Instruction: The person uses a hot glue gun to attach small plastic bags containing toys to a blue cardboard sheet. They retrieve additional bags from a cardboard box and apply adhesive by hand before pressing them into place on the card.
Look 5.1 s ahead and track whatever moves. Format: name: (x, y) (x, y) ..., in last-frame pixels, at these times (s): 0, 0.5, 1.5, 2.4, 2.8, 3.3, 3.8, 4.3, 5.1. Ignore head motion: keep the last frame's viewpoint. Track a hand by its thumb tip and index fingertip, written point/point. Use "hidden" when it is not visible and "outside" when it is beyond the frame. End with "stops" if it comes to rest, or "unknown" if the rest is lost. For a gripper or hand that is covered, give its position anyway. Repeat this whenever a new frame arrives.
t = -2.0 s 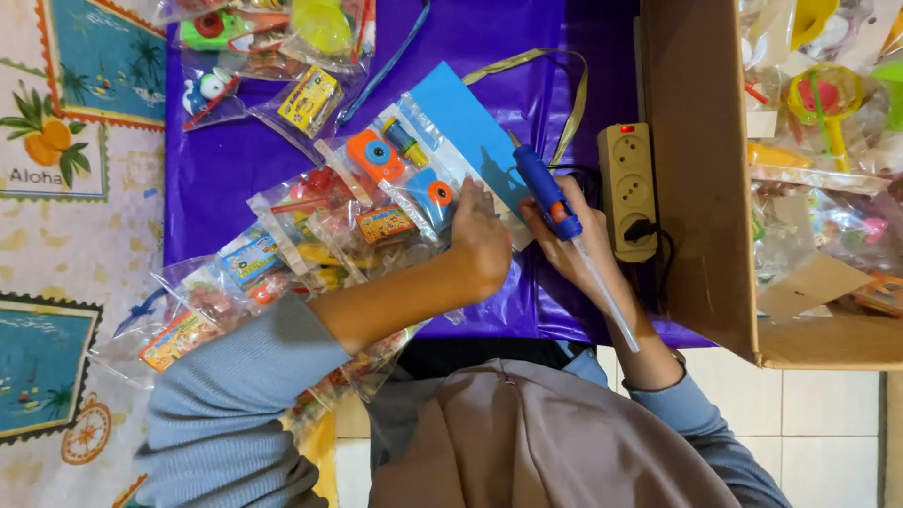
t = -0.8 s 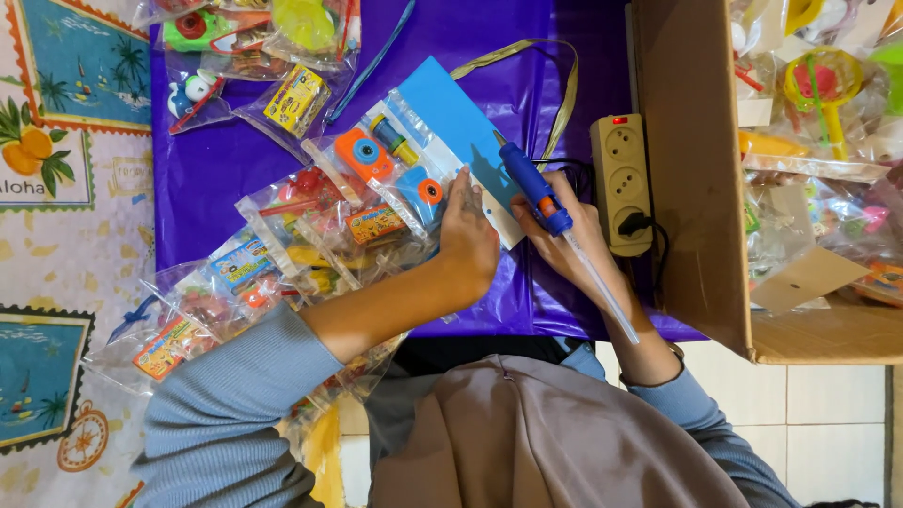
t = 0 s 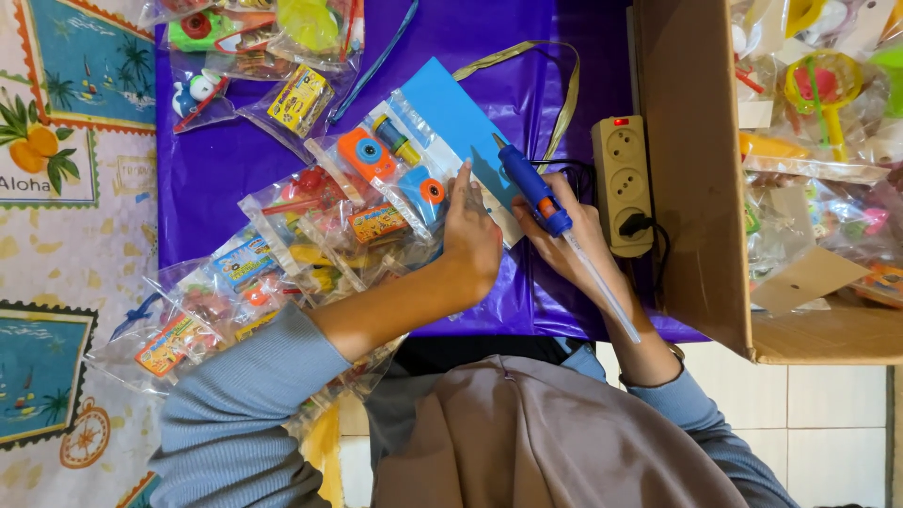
blue hot glue gun: (533, 188) (538, 187) (537, 188) (539, 191) (589, 202) (575, 249) (541, 230) stops
left hand: (486, 242)/(478, 207) (497, 228)/(479, 188) (494, 231)/(474, 208) (510, 249)/(492, 209) (505, 234)/(485, 202) (506, 183)/(473, 203) (505, 177)/(473, 194) (506, 177)/(477, 192) (505, 181)/(478, 201)
right hand: (516, 212)/(523, 193) (513, 208)/(520, 189) (516, 208)/(518, 197) (520, 211)/(523, 205) (555, 217)/(555, 216) (563, 267)/(572, 260) (541, 250)/(550, 246) (537, 249)/(552, 247) (543, 252)/(559, 251)

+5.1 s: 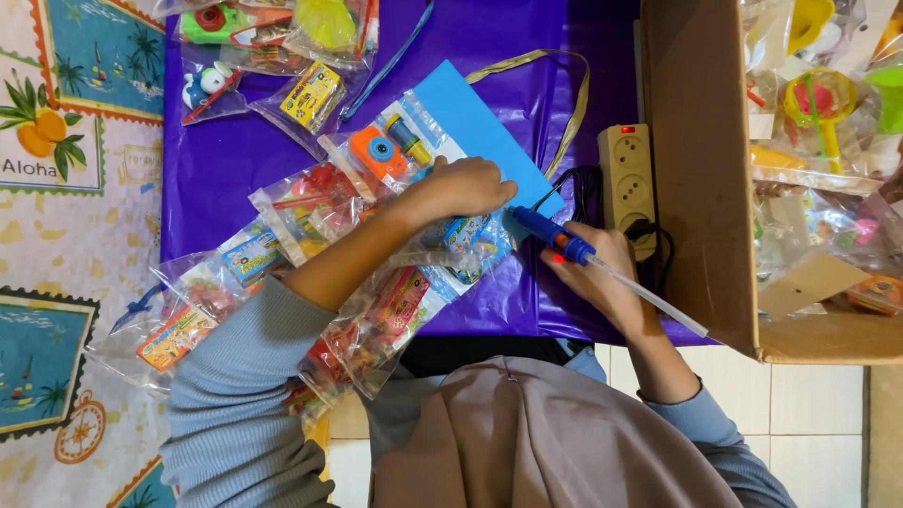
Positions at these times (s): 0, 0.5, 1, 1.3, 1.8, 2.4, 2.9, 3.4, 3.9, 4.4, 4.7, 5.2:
blue hot glue gun: (552, 234) (554, 236) (553, 227) (572, 225) (588, 208) (583, 220) (588, 228) (596, 253) (566, 249) stops
left hand: (515, 183)/(486, 203) (516, 185)/(485, 208) (514, 187)/(484, 206) (514, 198)/(486, 213) (519, 250)/(494, 200) (519, 252)/(500, 204) (513, 252)/(509, 208) (512, 234)/(503, 226) (507, 212)/(499, 220) (512, 205)/(505, 211) stops
right hand: (550, 254)/(566, 253) (550, 258)/(567, 256) (555, 248)/(572, 258) (576, 248)/(593, 252) (576, 231)/(587, 233) (569, 243)/(580, 244) (575, 257)/(585, 248) (587, 268)/(595, 270) (564, 266)/(573, 267) stops

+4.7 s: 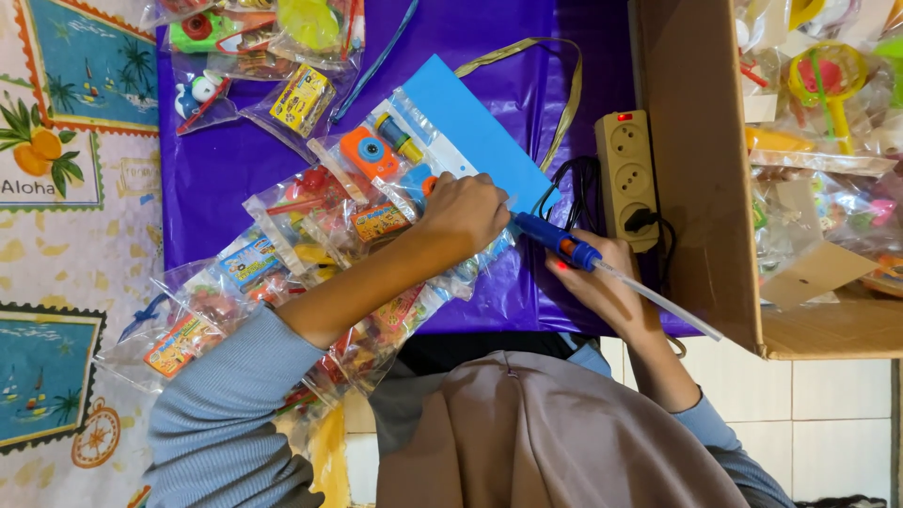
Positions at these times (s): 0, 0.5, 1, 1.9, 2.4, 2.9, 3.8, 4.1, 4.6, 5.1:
blue hot glue gun: (556, 240) (558, 242) (560, 245) (567, 251) (569, 253) (586, 243) (579, 243) (586, 238) (593, 238) (606, 235)
left hand: (502, 202)/(498, 206) (500, 205)/(498, 209) (497, 208)/(495, 214) (496, 211)/(495, 218) (497, 213)/(496, 219) (512, 231)/(502, 218) (504, 253)/(493, 230) (518, 243)/(512, 213) (512, 225)/(511, 219) (509, 228)/(511, 217)
right hand: (553, 255)/(565, 261) (556, 258)/(568, 265) (559, 265)/(575, 272) (566, 271)/(583, 278) (571, 275)/(582, 275) (580, 264)/(590, 256) (572, 258)/(584, 263) (576, 258)/(589, 261) (581, 257)/(592, 261) (587, 241)/(594, 255)

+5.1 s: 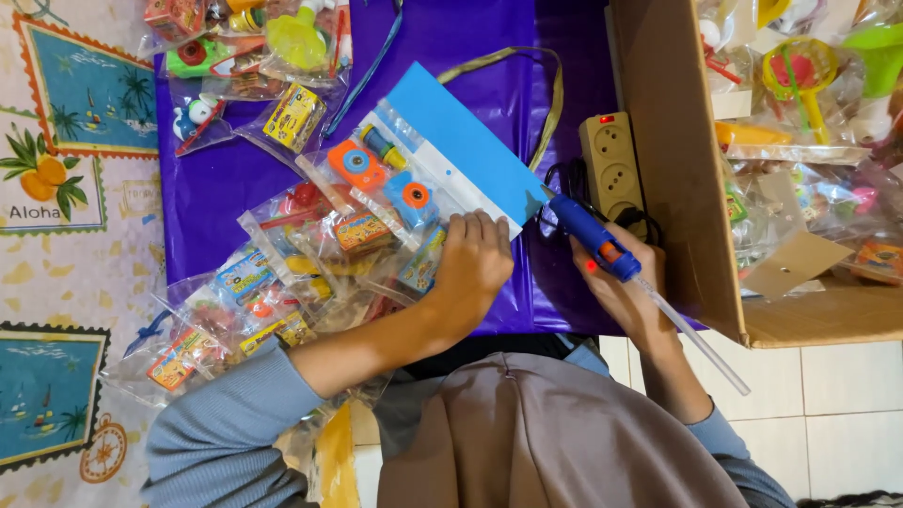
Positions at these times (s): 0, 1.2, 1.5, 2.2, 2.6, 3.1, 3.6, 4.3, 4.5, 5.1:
blue hot glue gun: (593, 234) (594, 230) (581, 234) (548, 215) (516, 214) (528, 203) (521, 195) (526, 202) (526, 211) (516, 218)
blue card with attached toy bags: (339, 253) (351, 253) (350, 252) (350, 252) (356, 251) (354, 254) (344, 260) (333, 279) stops
left hand: (497, 232)/(499, 222) (510, 244)/(510, 224) (525, 299)/(532, 269) (492, 275)/(496, 244) (490, 235)/(480, 215) (494, 238)/(476, 209) (472, 262)/(464, 231) (409, 338)/(439, 305) (400, 341)/(429, 310) (450, 333)/(450, 302)
right hand: (574, 242)/(582, 254) (571, 236)/(576, 249) (566, 241)/(570, 242) (535, 242)/(551, 216) (509, 250)/(512, 217) (526, 226)/(531, 202) (522, 222)/(523, 196) (524, 238)/(527, 210) (525, 248)/(527, 219) (560, 234)/(526, 209)

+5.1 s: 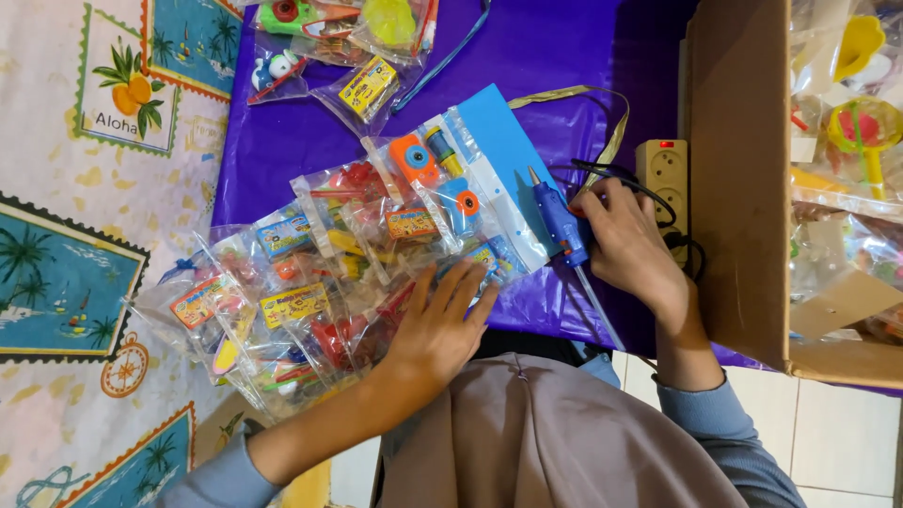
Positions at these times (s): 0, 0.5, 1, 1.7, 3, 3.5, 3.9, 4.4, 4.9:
toy bag with green label: hidden hidden hidden hidden hidden hidden hidden (853, 222) outside
left hand: (485, 316)/(494, 284) (491, 277)/(501, 252) (537, 302)/(521, 301) (557, 368)/(560, 360) (306, 351)/(309, 338) (366, 322)/(353, 284) (547, 302)/(586, 263) (736, 252)/(826, 224) (743, 209)/(824, 217)
right hand: (604, 242)/(577, 212) (599, 259)/(579, 209) (585, 298)/(577, 251) (565, 305)/(548, 264) (453, 328)/(422, 276) (545, 305)/(526, 245) (673, 332)/(669, 266) (797, 300)/(777, 266) outside

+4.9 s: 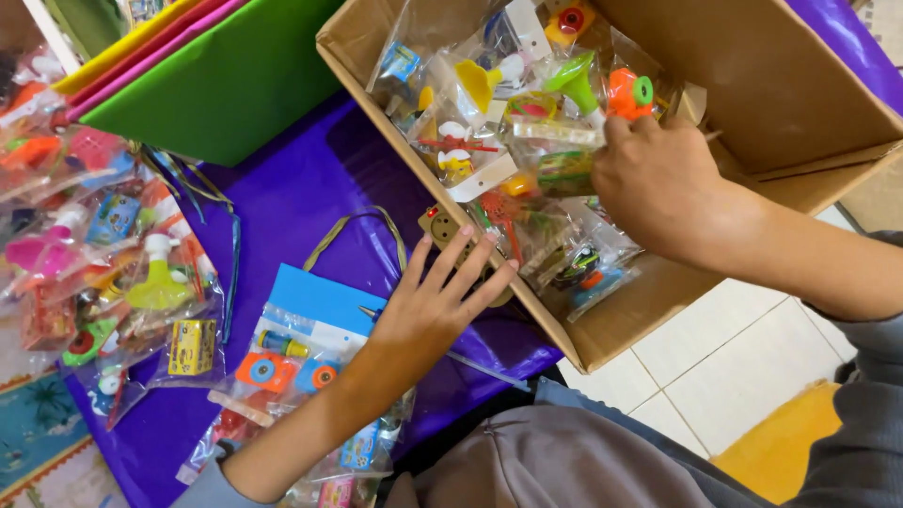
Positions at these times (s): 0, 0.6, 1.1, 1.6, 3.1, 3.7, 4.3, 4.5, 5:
blue hot glue gun: (381, 317) (381, 317) (381, 317) (381, 317) (381, 317) (381, 317) (381, 317) (381, 317) (407, 341)
red toy bag with white header: hidden hidden hidden hidden (417, 481) (368, 448) (255, 454) stops
toy bag with green label: (564, 162) hidden hidden (561, 273) stops
left hand: (466, 286)/(511, 263) (478, 293)/(512, 267) (476, 290)/(509, 268) (474, 290)/(511, 266) (417, 461)/(424, 439) (348, 464)/(340, 429) (242, 443)/(193, 427) (238, 448)/(202, 431) (239, 440)/(201, 426)
right hand: (624, 173)/(626, 176) (485, 197)/(464, 177) (509, 246)/(493, 213) (526, 249)/(525, 248) (426, 452)/(419, 449) (404, 392)/(382, 400) (439, 335)/(394, 325) (440, 329)/(405, 321) (438, 330)/(406, 326)

